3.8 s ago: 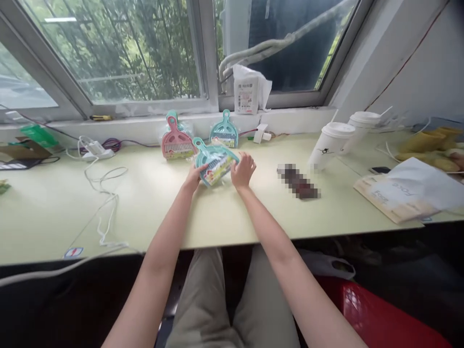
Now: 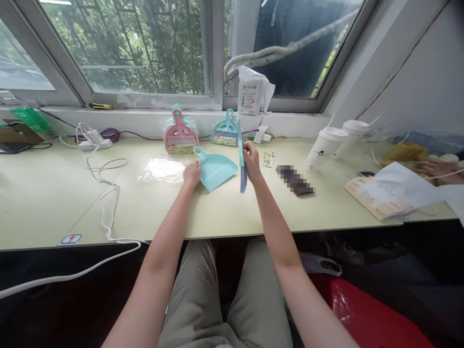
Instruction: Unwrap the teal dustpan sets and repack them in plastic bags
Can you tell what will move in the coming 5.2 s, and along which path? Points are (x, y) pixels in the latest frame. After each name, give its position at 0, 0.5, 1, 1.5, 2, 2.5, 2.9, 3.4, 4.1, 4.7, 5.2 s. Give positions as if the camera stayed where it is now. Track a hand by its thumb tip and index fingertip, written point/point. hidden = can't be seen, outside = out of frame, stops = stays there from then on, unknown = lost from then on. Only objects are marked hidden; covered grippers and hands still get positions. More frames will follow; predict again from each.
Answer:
teal dustpan: (216, 170) (218, 178) (232, 178) (231, 178) (232, 177) (223, 165) (200, 160) (199, 163) (222, 164) (219, 158) (227, 156)
teal hand brush: (241, 159) (255, 173) (233, 173) (232, 173) (233, 172) (222, 164) (199, 159) (199, 162) (220, 161) (216, 155) (224, 153)
colorful paper label: (269, 159) (269, 159) (269, 159) (269, 159) (269, 159) (269, 159) (233, 181) (239, 203) (227, 171) (224, 164) (232, 161)
left hand: (204, 161)/(206, 163) (198, 166)/(198, 173) (216, 171)/(216, 175) (214, 174)/(222, 174) (214, 171)/(222, 167) (217, 166)/(214, 160) (191, 160)/(192, 158) (192, 162)/(191, 160) (220, 163)/(212, 159) (219, 167)/(211, 155) (209, 160)/(208, 156)
right hand: (236, 150)/(236, 153) (249, 168)/(251, 167) (234, 167)/(233, 167) (224, 172)/(224, 171) (226, 170)/(227, 170) (252, 159)/(255, 154) (238, 167)/(237, 170) (226, 195)/(217, 184) (235, 162)/(240, 163) (225, 161)/(228, 159) (231, 159)/(236, 157)

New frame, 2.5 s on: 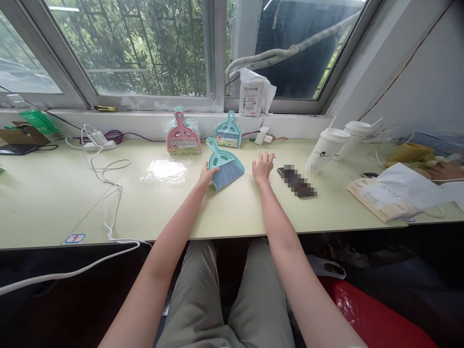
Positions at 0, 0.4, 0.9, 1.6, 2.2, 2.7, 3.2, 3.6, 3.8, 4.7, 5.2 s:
teal dustpan: (225, 167) (202, 162) (201, 164) (224, 165) (221, 160) (229, 158) (230, 161) (229, 166) (229, 168) (227, 169) (220, 164)
teal hand brush: (224, 166) (201, 161) (201, 163) (222, 162) (218, 157) (226, 155) (228, 159) (227, 164) (227, 166) (225, 167) (218, 162)
colorful paper label: (272, 158) (235, 183) (240, 204) (228, 173) (226, 165) (234, 163) (235, 164) (234, 166) (233, 168) (231, 169) (225, 166)
clear plastic bag: (165, 172) (165, 172) (165, 172) (165, 172) (165, 172) (165, 172) (177, 173) (184, 171) (183, 171) (184, 167) (185, 154)
left hand: (219, 168)/(216, 162) (193, 161)/(194, 160) (194, 163)/(193, 161) (222, 165)/(214, 161) (221, 169)/(213, 157) (211, 162)/(210, 157) (199, 175)/(200, 172) (203, 175)/(201, 169) (203, 173)/(200, 169) (191, 173)/(196, 168) (195, 162)/(200, 159)
right hand: (253, 161)/(256, 156) (240, 169)/(238, 172) (227, 197)/(219, 186) (237, 164)/(242, 165) (226, 163)/(230, 161) (233, 161)/(238, 160) (237, 164)/(240, 161) (237, 168)/(238, 164) (236, 169)/(237, 165) (233, 170)/(234, 166) (227, 167)/(230, 163)

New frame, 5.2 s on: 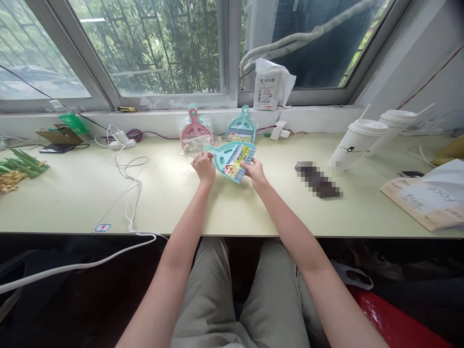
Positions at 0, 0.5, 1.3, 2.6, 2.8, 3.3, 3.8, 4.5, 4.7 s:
teal dustpan: (233, 159) (234, 154) (237, 150) (232, 153) (235, 153) (226, 160) (223, 163) (249, 145) (246, 144)
teal hand brush: (231, 158) (232, 150) (235, 147) (231, 150) (233, 150) (224, 157) (222, 159) (247, 142) (245, 141)
colorful paper label: (239, 162) (239, 158) (242, 155) (239, 159) (241, 160) (234, 159) (231, 159) (251, 154) (251, 152)
clear plastic bag: (199, 150) (207, 141) (220, 138) (224, 145) (227, 145) (219, 157) (218, 161) (246, 143) (246, 145)
left hand: (208, 158)/(213, 155) (224, 159)/(229, 157) (224, 153)/(229, 151) (230, 166)/(236, 164) (231, 166)/(236, 163) (232, 168)/(234, 159) (233, 169)/(237, 159) (248, 163)/(250, 159) (241, 156)/(240, 151)
right hand: (241, 163)/(244, 158) (238, 157)/(244, 153) (239, 157)/(243, 157) (236, 162)/(241, 160) (237, 162)/(242, 160) (231, 167)/(236, 164) (231, 170)/(235, 165) (251, 156)/(255, 153) (249, 155)/(253, 152)

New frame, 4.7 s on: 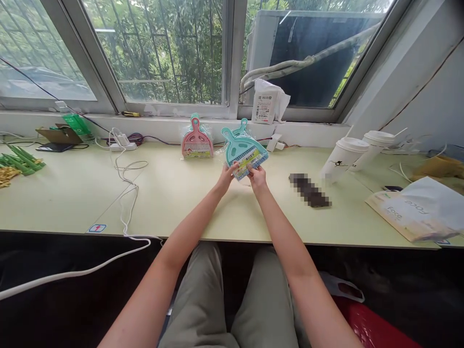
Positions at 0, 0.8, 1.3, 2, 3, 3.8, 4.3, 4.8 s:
teal dustpan: (244, 154) (224, 160) (228, 168) (231, 172) (194, 143) stops
teal hand brush: (243, 151) (223, 157) (228, 165) (230, 169) (193, 140) stops
colorful paper label: (248, 161) (225, 166) (228, 171) (231, 179) (194, 151) stops
clear plastic bag: (244, 155) (224, 162) (228, 168) (231, 172) (194, 143) stops
teal dustpan: (244, 131) (244, 131) (244, 131) (244, 131) (244, 131) (238, 139) (230, 165) (226, 160)
teal hand brush: (244, 130) (244, 130) (244, 130) (244, 130) (244, 130) (239, 137) (230, 163) (224, 157)
colorful paper label: (238, 148) (238, 148) (238, 148) (238, 148) (238, 148) (234, 148) (231, 176) (231, 167)
clear plastic bag: (239, 138) (239, 138) (239, 138) (239, 138) (239, 138) (238, 140) (230, 167) (225, 161)
left hand: (239, 165)/(238, 159) (215, 164)/(221, 163) (218, 171)/(220, 168) (224, 174)/(226, 171) (186, 152)/(179, 148) (181, 144)/(171, 137) (224, 160)/(223, 158) (214, 158)/(218, 156)
right hand: (246, 164)/(250, 161) (248, 168)/(245, 160) (245, 165)/(244, 167) (243, 176)/(244, 167) (208, 151)/(211, 137) (247, 149)/(249, 149) (244, 169)/(246, 164) (238, 170)/(238, 175)

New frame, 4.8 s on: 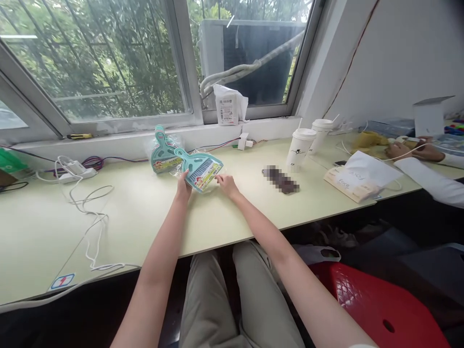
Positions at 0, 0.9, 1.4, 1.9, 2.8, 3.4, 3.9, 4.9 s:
teal dustpan: (201, 170) (216, 172) (218, 172) (199, 176) (209, 180) (203, 192) (226, 187) (223, 185)
teal hand brush: (199, 167) (214, 171) (216, 170) (198, 175) (227, 173) (243, 184) (225, 181) (223, 182)
colorful paper label: (207, 176) (222, 173) (222, 174) (219, 176) (249, 164) stops
clear plastic bag: (200, 170) (163, 185) (140, 194) stops
right hand: (215, 176)/(216, 182) (225, 173)/(229, 167) (226, 173)/(230, 168) (225, 175)/(224, 177) (229, 162)/(224, 168) (237, 180)/(238, 177) (222, 182)/(221, 182) (219, 184)/(217, 184)

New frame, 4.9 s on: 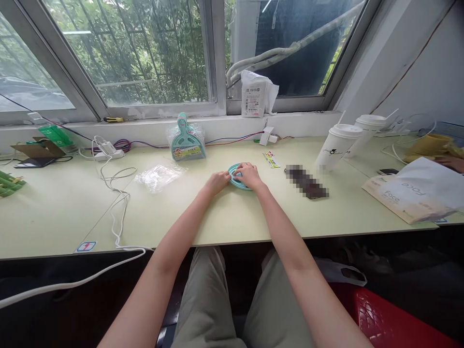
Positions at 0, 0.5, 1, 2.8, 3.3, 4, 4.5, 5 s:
teal dustpan: (239, 179) (232, 172) (211, 161) (228, 167) (226, 165) (230, 165) (227, 168) (224, 169)
teal hand brush: (239, 175) (231, 171) (210, 160) (226, 164) (223, 162) (228, 163) (225, 166) (222, 167)
colorful paper label: (270, 159) (270, 159) (249, 165) (232, 173) (230, 170) (235, 166) (233, 170) (230, 170)
clear plastic bag: (159, 177) (159, 177) (159, 177) (159, 177) (159, 177) (159, 178) (185, 168) (194, 157)
left hand: (226, 181)/(229, 182) (228, 170)/(228, 168) (206, 162)/(205, 160) (226, 175)/(223, 164) (224, 172)/(222, 165) (183, 171)/(178, 166) (196, 173)/(198, 172) (204, 163)/(209, 159)
right hand: (234, 177)/(233, 177) (246, 159)/(245, 156) (255, 166)/(254, 165) (239, 164)/(250, 153) (229, 169)/(232, 165) (234, 168)/(236, 164) (232, 170)/(233, 165) (229, 171)/(230, 166)

